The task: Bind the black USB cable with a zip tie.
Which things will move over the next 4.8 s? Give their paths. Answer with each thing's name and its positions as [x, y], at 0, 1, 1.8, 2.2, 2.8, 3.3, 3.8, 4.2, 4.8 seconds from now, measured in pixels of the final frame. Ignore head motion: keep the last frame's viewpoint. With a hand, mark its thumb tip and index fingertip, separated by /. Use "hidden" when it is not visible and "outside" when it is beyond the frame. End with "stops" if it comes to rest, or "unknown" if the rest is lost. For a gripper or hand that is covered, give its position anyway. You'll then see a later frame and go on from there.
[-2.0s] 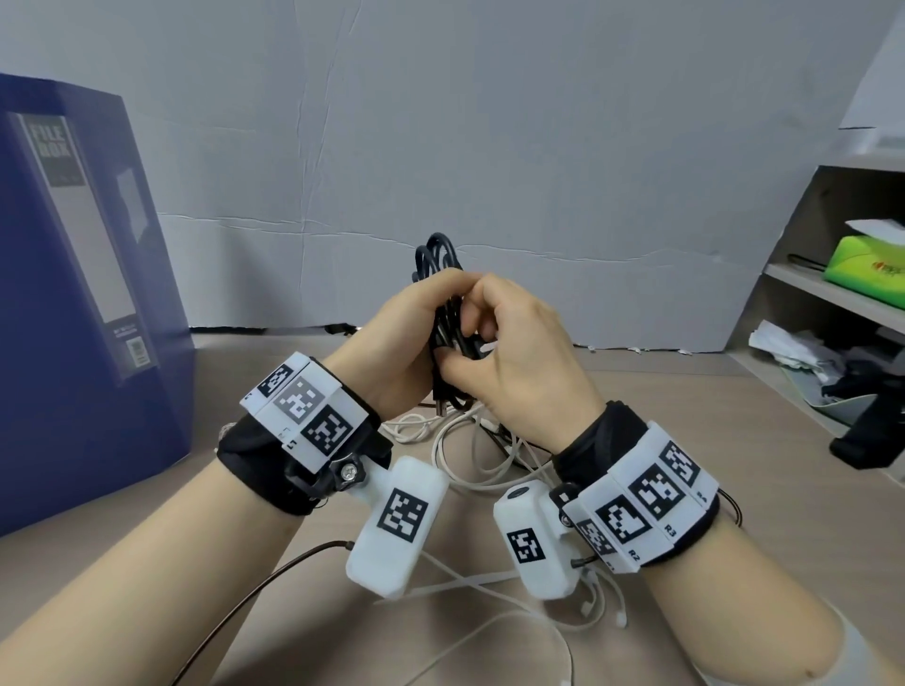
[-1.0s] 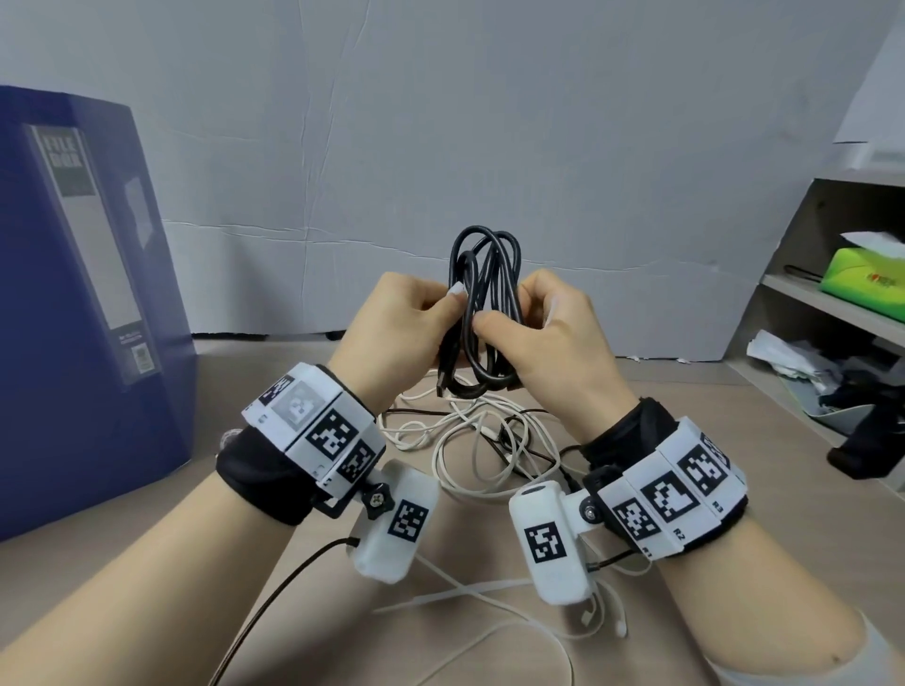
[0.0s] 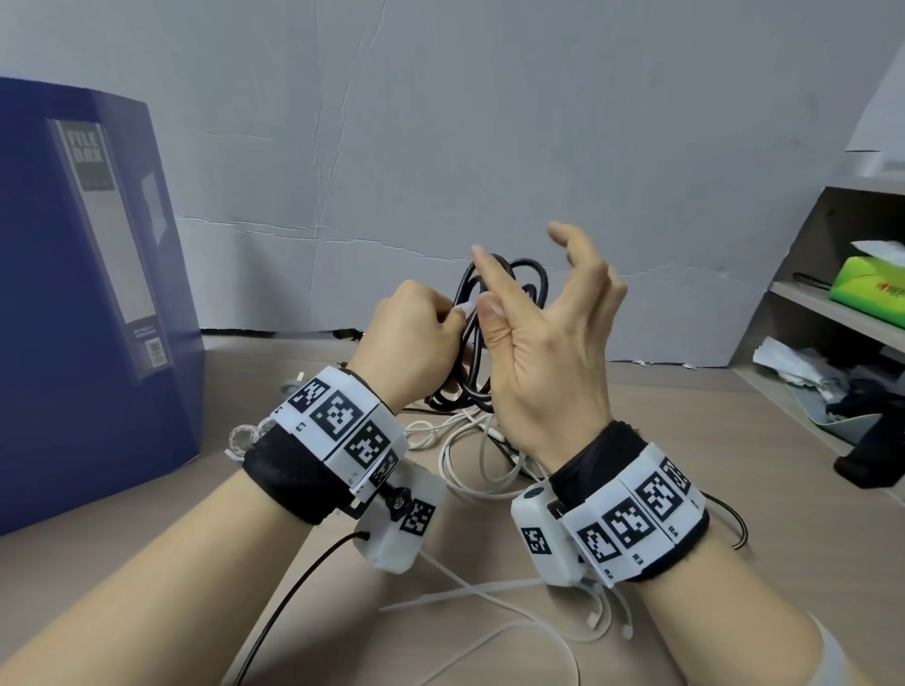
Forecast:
coiled black USB cable: [478, 328] [478, 369] [491, 355] [495, 356] [488, 360] [480, 343] [477, 356] [480, 364] [483, 376]
white zip tie: [468, 304] [476, 304] [482, 301] [487, 305] [482, 310] [456, 301] [505, 363] [513, 374] [514, 374]
left hand: [458, 304]/[443, 348] [483, 308]/[463, 351] [491, 290]/[495, 340] [502, 297]/[493, 350] [493, 327]/[488, 357] [476, 322]/[473, 339] [476, 332]/[471, 349] [487, 325]/[482, 344] [503, 333]/[520, 333]
right hand: [491, 291]/[479, 253] [495, 310]/[467, 309] [536, 272]/[498, 307] [523, 268]/[521, 337] [507, 264]/[528, 344] [525, 259]/[539, 344] [510, 318]/[489, 314] [494, 336]/[490, 347] [496, 339]/[492, 350]

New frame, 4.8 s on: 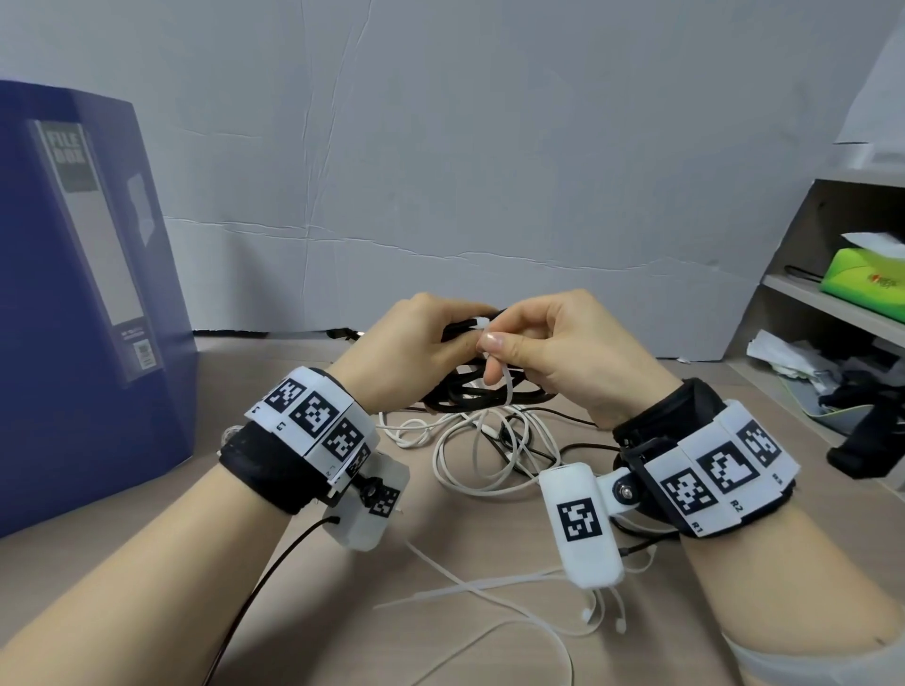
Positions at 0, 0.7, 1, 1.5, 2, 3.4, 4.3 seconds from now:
coiled black USB cable: [474, 373] [479, 376] [476, 376] [476, 377] [474, 374] [495, 370] [490, 358]
white zip tie: [505, 371] [506, 368] [505, 368] [506, 373] [490, 320] [505, 367] [490, 344]
left hand: [493, 329]/[511, 329] [492, 319]/[492, 348] [485, 315]/[517, 312] [484, 319]/[524, 299] [479, 314]/[516, 306] [504, 402]/[494, 365] [481, 385]/[506, 325]
right hand: [487, 336]/[483, 347] [489, 337]/[488, 352] [490, 337]/[487, 351] [492, 342]/[486, 355] [489, 337]/[497, 314] [496, 318]/[494, 316] [496, 308]/[502, 313]

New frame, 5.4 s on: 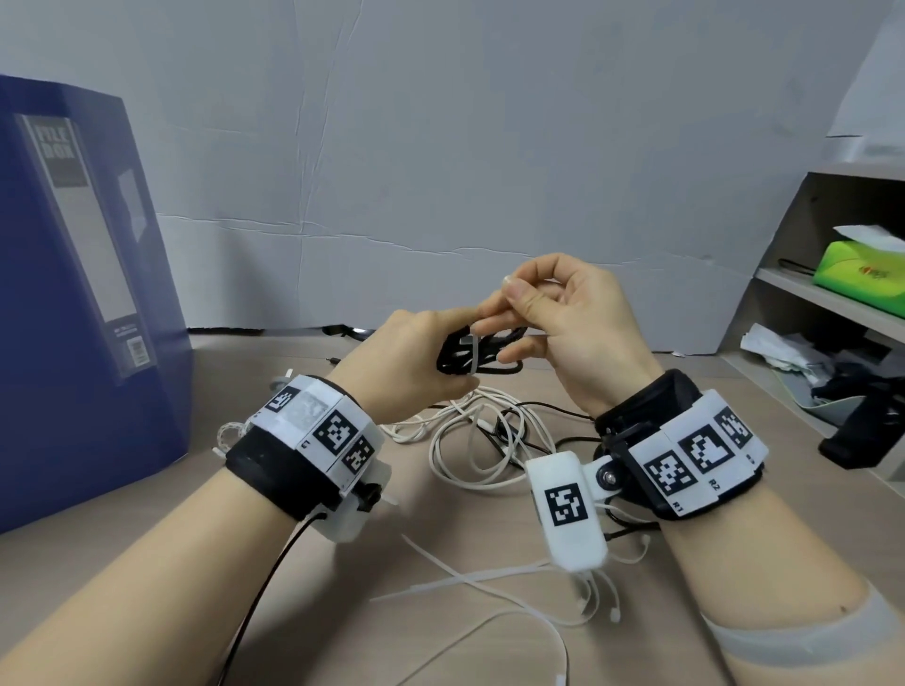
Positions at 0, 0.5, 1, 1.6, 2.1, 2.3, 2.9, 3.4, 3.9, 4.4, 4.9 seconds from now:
coiled black USB cable: [474, 351] [444, 301] [460, 297] [455, 291] [454, 279] [457, 278] [460, 265] [465, 269] [457, 285] [455, 286] [440, 296]
white zip tie: [475, 344] [441, 316] [453, 309] [434, 311] [435, 294] [436, 290] [447, 270] [449, 279] [448, 285] [457, 289] [421, 302]
left hand: [473, 377]/[494, 326] [440, 331]/[445, 334] [452, 325]/[459, 317] [486, 327]/[467, 304] [478, 305]/[475, 316] [478, 303]/[470, 316] [457, 273]/[456, 304] [461, 293]/[476, 262] [471, 289]/[416, 330] [455, 294]/[479, 287] [491, 305]/[469, 290]
right hand: [508, 283]/[511, 287] [472, 315]/[473, 319] [456, 325]/[478, 346] [474, 339]/[457, 362] [471, 305]/[464, 336] [472, 307]/[463, 336] [473, 304]/[464, 335] [477, 309]/[470, 336] [479, 312]/[476, 343] [472, 319]/[465, 339] [473, 336]/[456, 356]

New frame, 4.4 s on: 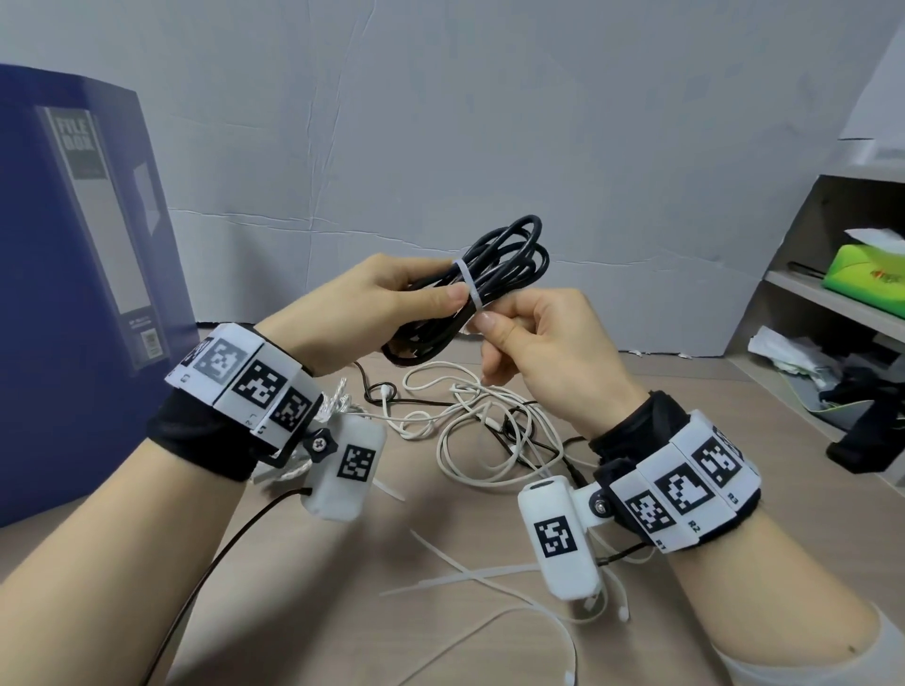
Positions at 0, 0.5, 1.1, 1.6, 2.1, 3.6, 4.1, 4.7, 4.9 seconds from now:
coiled black USB cable: [468, 283] [453, 293] [448, 318] [429, 305] [426, 294] [430, 312] [428, 307] [518, 312] [616, 342]
white zip tie: [470, 286] [435, 299] [445, 316] [453, 329] [457, 330] [474, 322] [489, 290] [539, 302] [639, 338]
left hand: [469, 291]/[491, 284] [504, 302]/[482, 288] [471, 352]/[466, 324] [435, 330]/[458, 286] [442, 320]/[447, 277] [452, 322]/[458, 265] [455, 299]/[434, 277] [487, 292]/[482, 314] [550, 381]/[546, 382]
right hand: [483, 316]/[476, 337] [485, 333]/[468, 352] [473, 347]/[463, 371] [469, 343]/[462, 376] [472, 336]/[457, 361] [491, 320]/[495, 337] [481, 310]/[546, 254] [517, 331]/[519, 342] [604, 351]/[603, 373]

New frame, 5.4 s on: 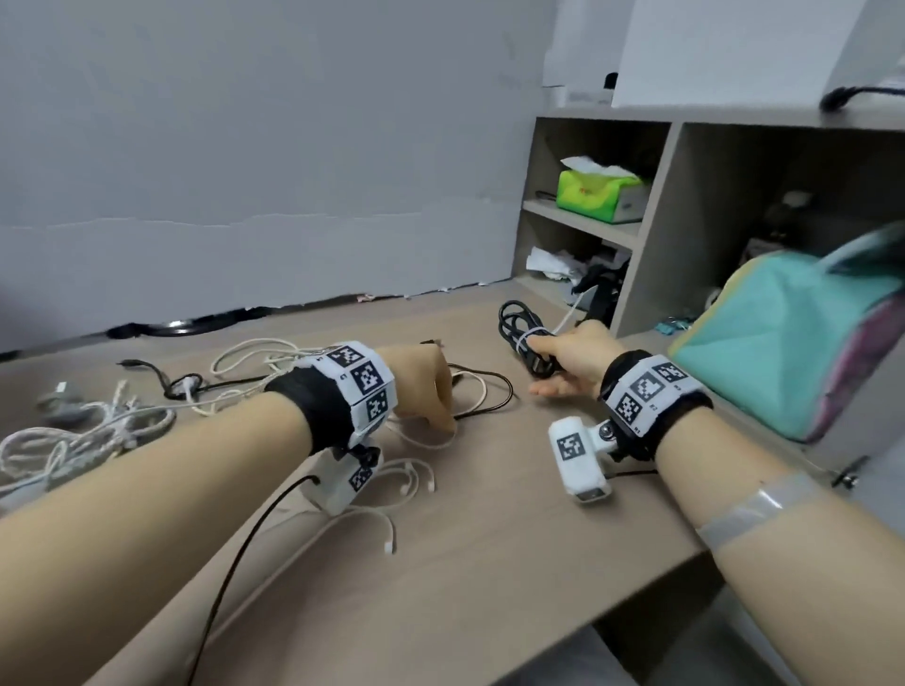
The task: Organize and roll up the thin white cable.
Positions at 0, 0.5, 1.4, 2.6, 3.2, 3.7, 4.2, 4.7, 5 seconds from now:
coiled black USB cable: [529, 339] [550, 363] [559, 365] stops
white zip tie: [549, 330] [554, 340] [564, 360] stops
thin white cable: [254, 365] [254, 365] [299, 343] [393, 320] [350, 328] [362, 352] [364, 309] stops
left hand: [456, 425]/[444, 413] [449, 414]/[440, 413] [291, 201]/[295, 211] [343, 364]/[372, 366] [348, 286]/[367, 288] [365, 409]/[310, 378] [293, 350]/[319, 343] [268, 334]/[304, 326] [306, 341]/[330, 287]
right hand: [523, 345]/[544, 355] [546, 360]/[571, 381] [318, 356]/[315, 339] [413, 281]/[426, 298] [347, 340]/[340, 328] [382, 319]/[365, 324] [418, 324]/[391, 313] [433, 329]/[403, 314] [436, 332]/[405, 313]

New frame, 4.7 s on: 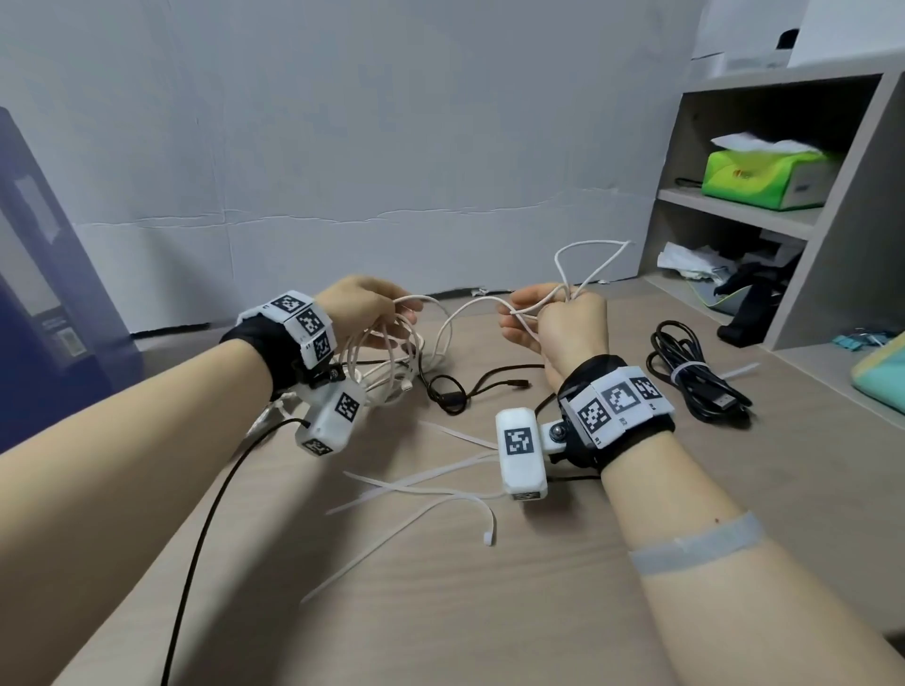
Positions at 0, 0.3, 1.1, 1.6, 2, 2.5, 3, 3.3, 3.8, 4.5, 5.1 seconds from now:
thin white cable: [474, 301] [472, 302] [474, 293] [487, 295] [474, 295] [428, 334] [404, 357] [399, 364] [399, 358] [407, 359] [407, 369]
left hand: [389, 319]/[421, 314] [421, 328]/[447, 277] [481, 245]/[474, 283] [496, 260]/[502, 264] [453, 310]/[449, 323] [374, 313]/[390, 314] [343, 293]/[353, 284] [337, 292]/[342, 286] [381, 302]/[389, 297] [424, 319]/[438, 306] [442, 324]/[450, 316]
right hand: [547, 323]/[517, 305] [550, 326]/[519, 304] [502, 335]/[476, 317] [497, 275]/[484, 300] [498, 328]/[491, 331] [505, 347]/[519, 366] [467, 381]/[500, 357] [492, 387]/[459, 384] [416, 332]/[404, 305] [436, 316]/[448, 319] [451, 326]/[456, 325]

